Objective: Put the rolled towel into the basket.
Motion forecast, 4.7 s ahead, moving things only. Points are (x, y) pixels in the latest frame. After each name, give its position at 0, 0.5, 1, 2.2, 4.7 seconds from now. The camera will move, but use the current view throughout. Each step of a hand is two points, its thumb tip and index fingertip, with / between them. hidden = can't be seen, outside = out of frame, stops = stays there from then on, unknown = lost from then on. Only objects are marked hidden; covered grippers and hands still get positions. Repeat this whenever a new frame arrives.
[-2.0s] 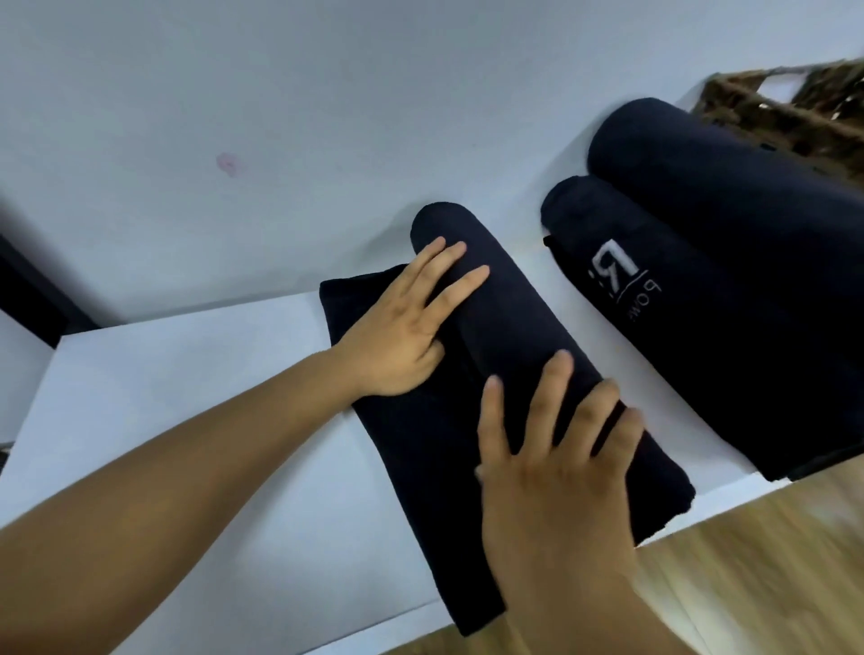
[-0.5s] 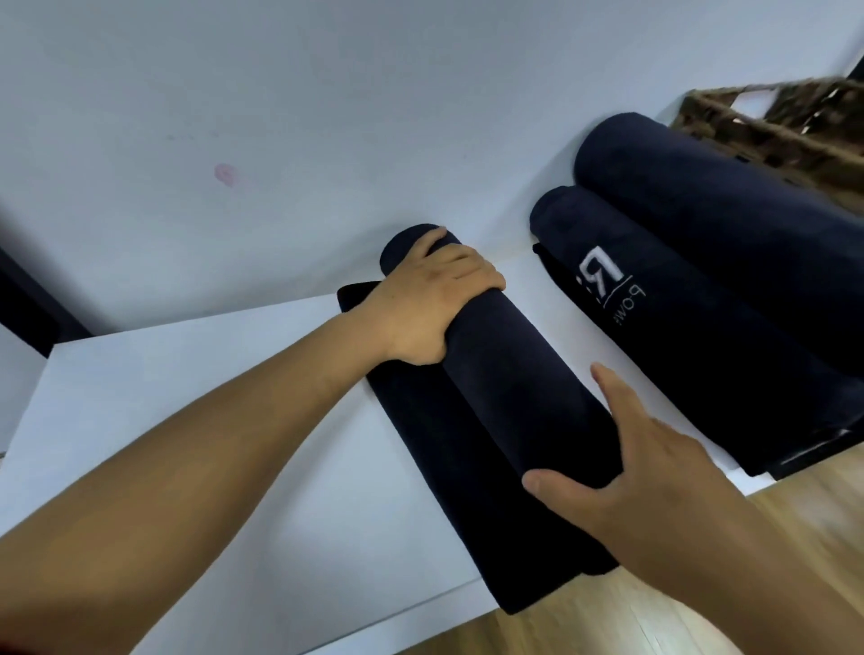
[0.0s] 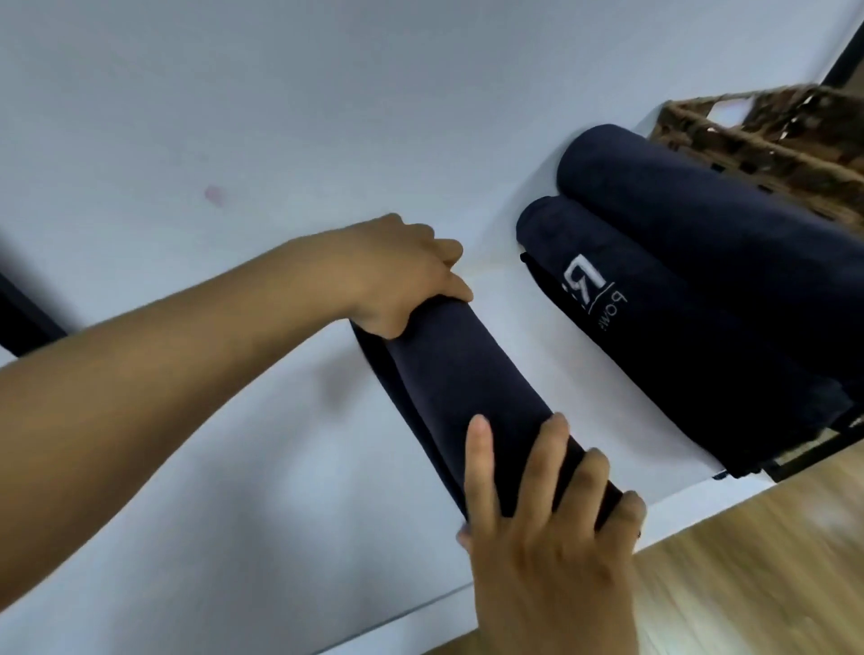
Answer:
rolled navy towel: (473, 392) (488, 409) (479, 414) outside (819, 273)
right hand: (489, 539)/(504, 434) (526, 562)/(553, 422) (592, 488)/(591, 422) outside (750, 259)/(735, 260)

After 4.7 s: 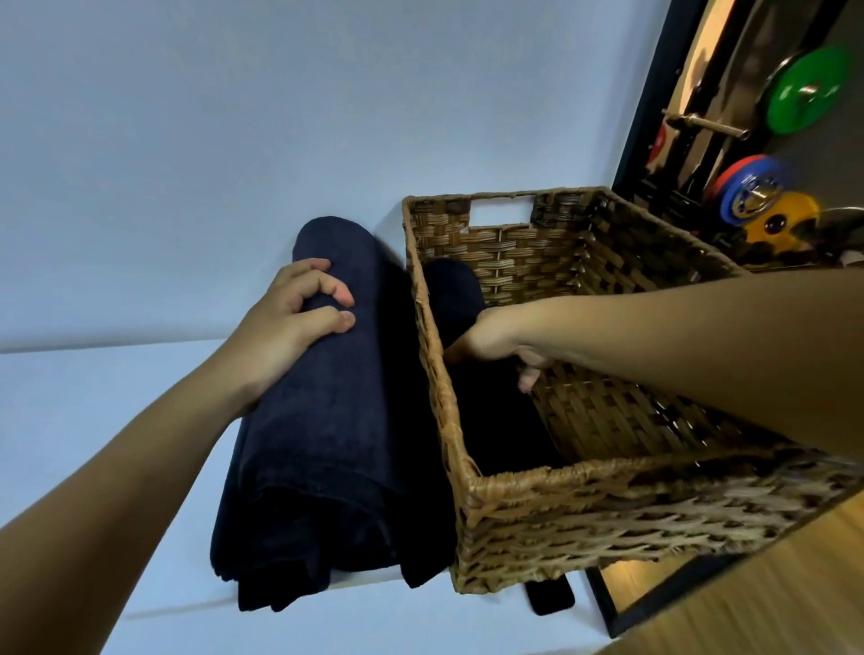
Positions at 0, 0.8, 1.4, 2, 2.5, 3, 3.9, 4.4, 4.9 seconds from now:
rolled navy towel: (331, 378) (331, 378) (331, 378) (326, 366) (306, 256) (612, 253) (558, 363) stops
rolled navy towel with white logo: (240, 520) (240, 520) (240, 520) (240, 520) (240, 520) (240, 520) (240, 520) (240, 520) (267, 440)
left hand: (354, 318)/(351, 306) (347, 318)/(355, 307) (358, 314)/(363, 287) (360, 312)/(306, 307) (317, 184)/(359, 205) (430, 237)/(421, 249) (411, 341)/(408, 304) (410, 340)/(408, 304) (335, 356)/(320, 317)
right hand: (446, 363)/(470, 361) (454, 366)/(468, 364) (446, 360)/(485, 349) (432, 230)/(427, 228) (348, 140)/(369, 194) (562, 191)/(558, 221) (508, 352)/(564, 323) (521, 374)/(571, 332) (532, 391)/(548, 310)

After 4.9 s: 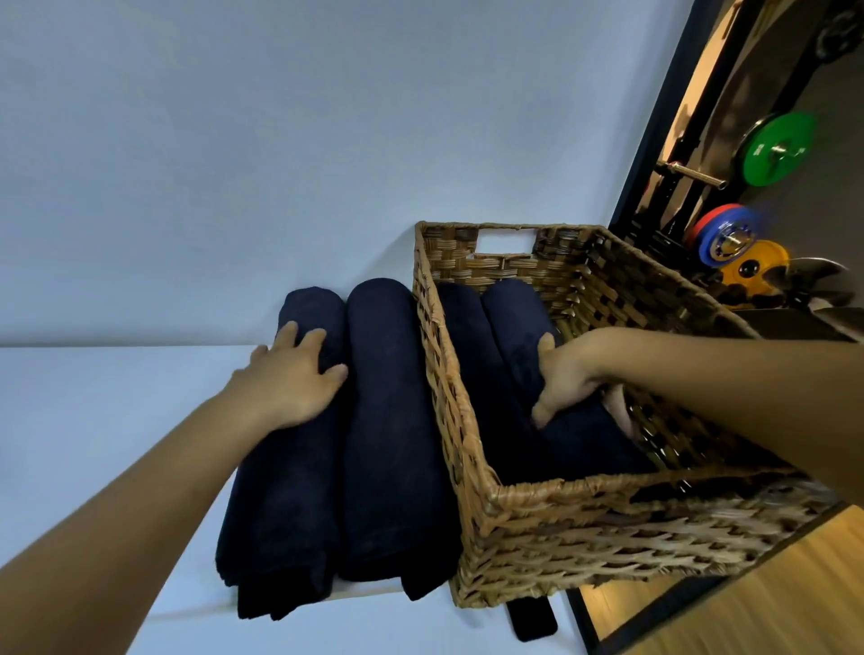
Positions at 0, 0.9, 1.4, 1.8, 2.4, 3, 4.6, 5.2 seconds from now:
rolled navy towel: (553, 385) (623, 446) (623, 446) (623, 446) (623, 446) (623, 446) hidden hidden
rolled navy towel with white logo: (288, 443) (226, 442) (325, 210) (620, 276) (531, 364) (515, 358) (523, 359) (523, 359)
rolled navy towel: (391, 432) (391, 432) (391, 432) (391, 432) (391, 432) (391, 432) (381, 330) (517, 340)
left hand: (343, 367)/(329, 329) (259, 373)/(278, 381) (336, 151)/(404, 186) (466, 265)/(460, 256) (448, 291)/(441, 248) (442, 286)/(439, 250) (384, 259)/(402, 277) (563, 238)/(565, 267)
right hand: (531, 411)/(547, 335) (371, 283)/(378, 208) (405, 137)/(399, 194) (526, 226)/(534, 247) (455, 336)/(490, 294) (466, 358)/(475, 287) (472, 224)/(458, 271) unknown

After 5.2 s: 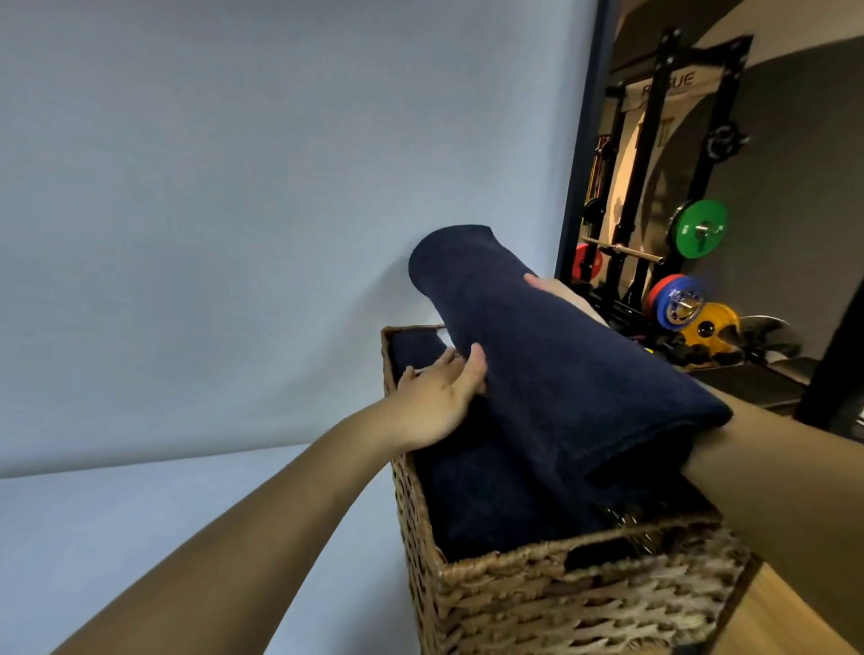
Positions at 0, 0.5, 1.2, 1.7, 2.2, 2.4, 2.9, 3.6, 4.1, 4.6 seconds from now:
rolled navy towel: (467, 431) (543, 428) (530, 430) (525, 431) (530, 428) (524, 430) (537, 437) (534, 432) (495, 419) (495, 419)
left hand: (488, 347)/(501, 364) (493, 413)/(493, 408) (480, 416)/(479, 398) (484, 411)/(490, 378) (478, 403)/(481, 382) (482, 409)/(484, 384) (491, 477)/(523, 457) (486, 519)/(516, 474) (493, 580)/(500, 525) (478, 601)/(421, 483)

